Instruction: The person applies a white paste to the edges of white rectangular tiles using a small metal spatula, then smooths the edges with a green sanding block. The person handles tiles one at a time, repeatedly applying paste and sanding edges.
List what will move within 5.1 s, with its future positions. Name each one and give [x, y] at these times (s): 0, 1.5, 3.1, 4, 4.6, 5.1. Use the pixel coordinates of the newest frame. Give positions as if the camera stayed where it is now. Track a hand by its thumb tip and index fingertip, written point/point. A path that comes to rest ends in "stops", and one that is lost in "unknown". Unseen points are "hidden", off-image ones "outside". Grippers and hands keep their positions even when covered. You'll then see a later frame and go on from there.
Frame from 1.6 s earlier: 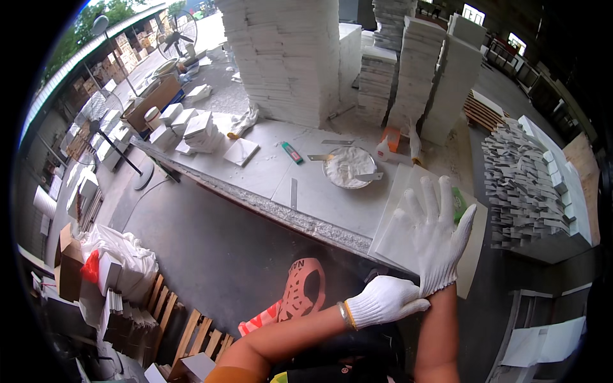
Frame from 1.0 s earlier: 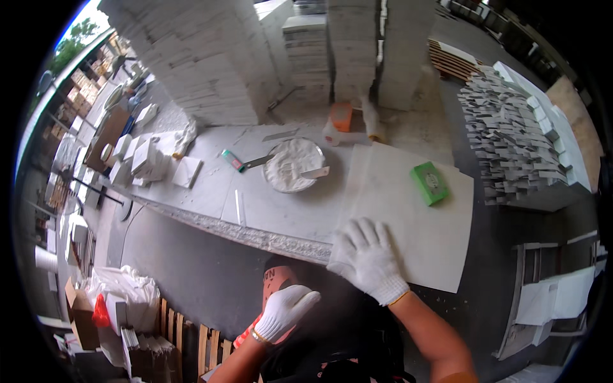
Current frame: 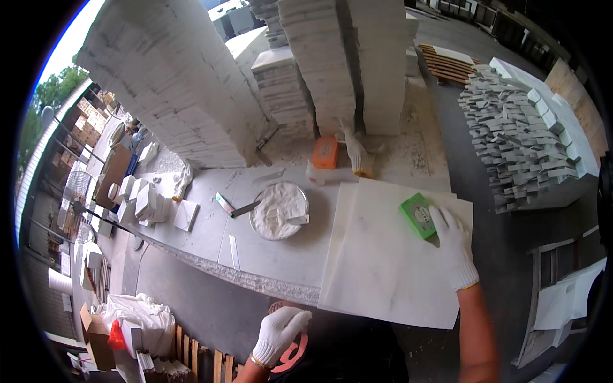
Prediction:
green sanding block: [420, 215] [401, 159] stops
large white marble tile: [400, 254] [400, 254] [401, 254] [383, 280] [374, 289] [366, 289]
left hand: [304, 318]/[306, 317] [325, 318]/[329, 319] [309, 320]/[312, 313] [339, 329]/[345, 336] [322, 335]/[325, 336] [318, 335]/[325, 339]
right hand: [428, 241]/[437, 207] [486, 204]/[475, 207] [450, 310]/[447, 315] [396, 364]/[396, 359] [434, 302]/[471, 271] [484, 258]/[481, 252]

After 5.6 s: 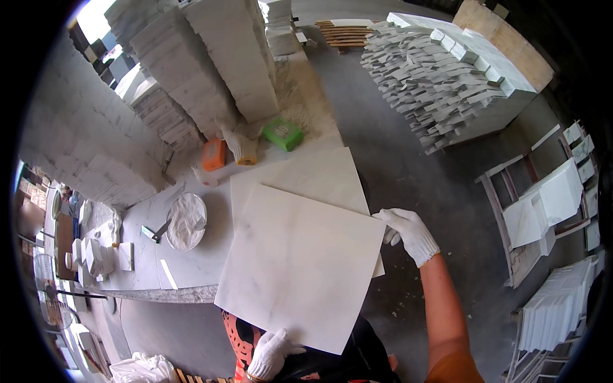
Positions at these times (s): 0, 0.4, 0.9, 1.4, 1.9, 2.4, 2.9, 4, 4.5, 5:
large white marble tile: [302, 268] [301, 275] [297, 276] [292, 274] [301, 271] [302, 270] [322, 262] [262, 294] [248, 309] [226, 310]
left hand: [281, 331]/[291, 331] [278, 330]/[287, 327] [269, 328]/[262, 315] [271, 330]/[260, 311] [293, 326]/[302, 328] [269, 315]/[278, 311] [264, 315]/[269, 297] [195, 306]/[206, 291] [175, 303]/[190, 296] [158, 301]/[171, 290]
right hand: [383, 214]/[373, 220] [380, 255]/[377, 237] [379, 237]/[377, 233] [405, 230]/[393, 229] [398, 225]/[392, 217] [377, 216]/[390, 219] [406, 210]/[414, 218] [375, 293]/[364, 272] [361, 313]/[351, 291] [300, 335]/[303, 323]

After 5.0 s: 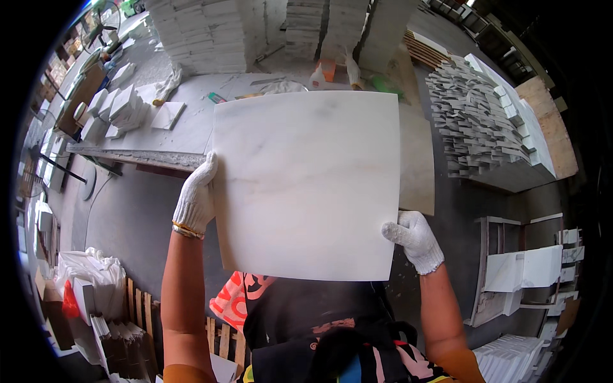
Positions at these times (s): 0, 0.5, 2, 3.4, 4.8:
large white marble tile: [306, 184] [265, 175] [269, 196] [267, 186] [267, 185]
left hand: [211, 153]/[229, 152] [187, 130]/[202, 139] [254, 145]/[250, 154] [259, 143]/[250, 160] [259, 143]/[252, 158]
right hand: [381, 226]/[372, 224] [334, 241]/[330, 245] [337, 262]/[349, 265] [311, 106]/[306, 105] [314, 109]/[309, 106]

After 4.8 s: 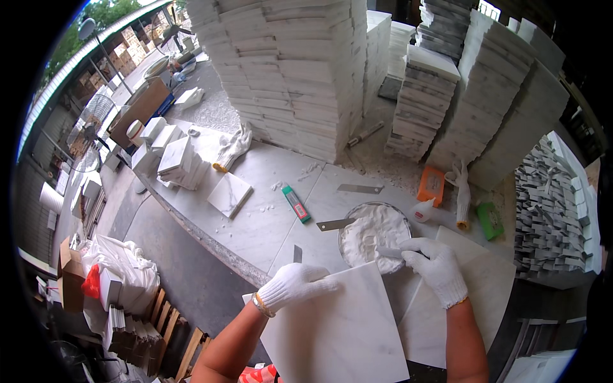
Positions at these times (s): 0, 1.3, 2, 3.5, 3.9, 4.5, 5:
right hand: [409, 255]/[404, 246] [414, 263]/[409, 254] [416, 256]/[415, 248] [408, 276]/[411, 260] stops

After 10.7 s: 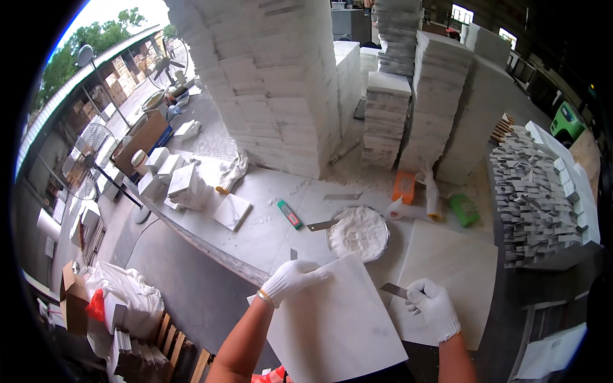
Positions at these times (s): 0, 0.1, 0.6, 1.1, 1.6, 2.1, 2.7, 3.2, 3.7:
large white marble tile: [332, 321] [330, 322] [326, 337] [340, 346] [377, 345] [454, 325] [459, 315] [462, 313] [466, 316]
small metal spatula blade: [395, 290] [387, 306] [362, 326] [381, 338] [423, 334] [456, 355] [429, 360] [464, 361] hidden
left hand: [325, 274]/[319, 278] [323, 275]/[317, 279] [324, 296]/[317, 294] [243, 320]/[266, 319] [296, 343]/[299, 342] [425, 267]/[406, 269] [440, 251]/[429, 245] [451, 344]/[449, 336] [444, 374]/[432, 372]
right hand: [408, 294]/[407, 292] [399, 308]/[398, 305] [375, 327]/[377, 328] [393, 343]/[395, 344] [431, 346]/[429, 347] [463, 364]/[455, 366] [440, 367]/[433, 369] [468, 370]/[460, 372] outside/[441, 367]

